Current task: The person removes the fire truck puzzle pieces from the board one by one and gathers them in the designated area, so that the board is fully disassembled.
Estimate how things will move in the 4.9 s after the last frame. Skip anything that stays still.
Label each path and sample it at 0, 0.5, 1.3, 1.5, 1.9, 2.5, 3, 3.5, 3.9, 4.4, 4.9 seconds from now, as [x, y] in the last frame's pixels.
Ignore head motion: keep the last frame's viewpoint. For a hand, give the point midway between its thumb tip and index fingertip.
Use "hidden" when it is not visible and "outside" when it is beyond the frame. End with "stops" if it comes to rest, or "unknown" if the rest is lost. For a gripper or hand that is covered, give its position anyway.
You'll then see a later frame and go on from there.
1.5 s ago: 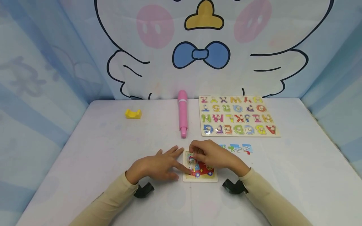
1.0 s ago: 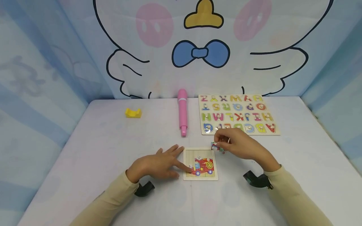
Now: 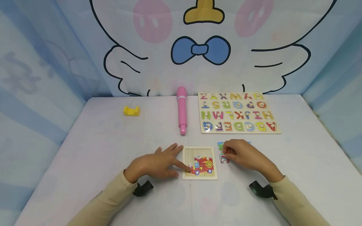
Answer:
right hand: [225, 156] [225, 155] [226, 155] [226, 155] [221, 154] [198, 161] [199, 161] [200, 160] stops

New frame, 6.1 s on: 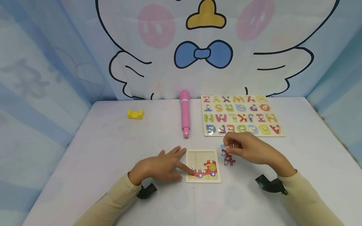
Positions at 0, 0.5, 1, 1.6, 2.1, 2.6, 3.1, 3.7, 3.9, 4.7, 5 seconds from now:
red and blue truck cab jigsaw piece: [226, 153] [243, 163] [242, 163] [242, 163] [242, 163] [241, 163] [241, 163] hidden hidden hidden hidden
right hand: [227, 151] [243, 158] [241, 156] [238, 158] [238, 157] [239, 157] [239, 157] [223, 155] [217, 160] [210, 164] [210, 163]

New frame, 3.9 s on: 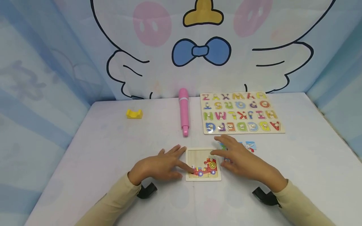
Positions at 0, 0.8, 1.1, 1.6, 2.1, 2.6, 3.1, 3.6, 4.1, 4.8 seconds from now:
yellow hose reel jigsaw piece: [212, 164] [212, 164] [211, 164] [211, 164] [211, 164] [211, 163] [211, 162] [235, 148] [257, 161] [254, 159]
right hand: [217, 158] [210, 162] [210, 161] [211, 161] [211, 161] [211, 161] [211, 160] [235, 149] [255, 159] [249, 158]

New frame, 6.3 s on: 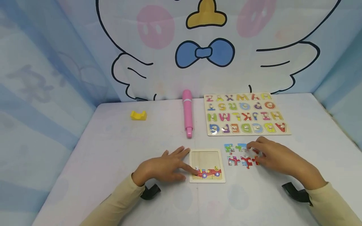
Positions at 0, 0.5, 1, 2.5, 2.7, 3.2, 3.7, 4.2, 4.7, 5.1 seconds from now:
red bumper corner jigsaw piece: [197, 176] [197, 176] [197, 175] [198, 173] [198, 173] [198, 172] [198, 173] [197, 172] [219, 160] [237, 169]
right hand: [249, 155] [210, 163] [199, 173] [200, 170] [199, 170] [198, 170] [199, 170] [198, 169] [218, 158] [237, 166]

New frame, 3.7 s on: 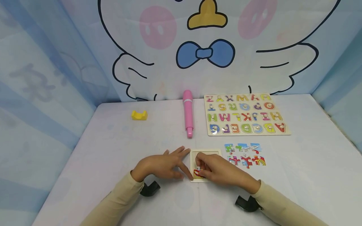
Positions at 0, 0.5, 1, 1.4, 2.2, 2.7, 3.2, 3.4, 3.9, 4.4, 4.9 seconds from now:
red bumper corner jigsaw piece: [199, 173] [198, 171] [220, 159] [238, 169] [235, 174] stops
right hand: [200, 169] [199, 168] [220, 158] [238, 166] [232, 171] [232, 172] [232, 172] [233, 172] [233, 173] [233, 170] [212, 168]

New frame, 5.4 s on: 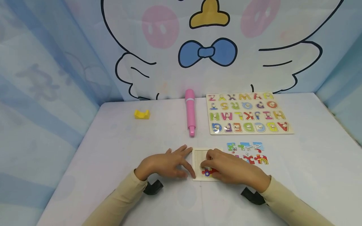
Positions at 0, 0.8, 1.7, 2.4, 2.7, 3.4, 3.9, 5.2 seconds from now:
blue front wheel jigsaw piece: [209, 173] [209, 173] [208, 168] [252, 167] [254, 175] [250, 174] [250, 174] hidden
right hand: [208, 171] [208, 171] [208, 168] [251, 168] [252, 176] [246, 173] [246, 174] [212, 168]

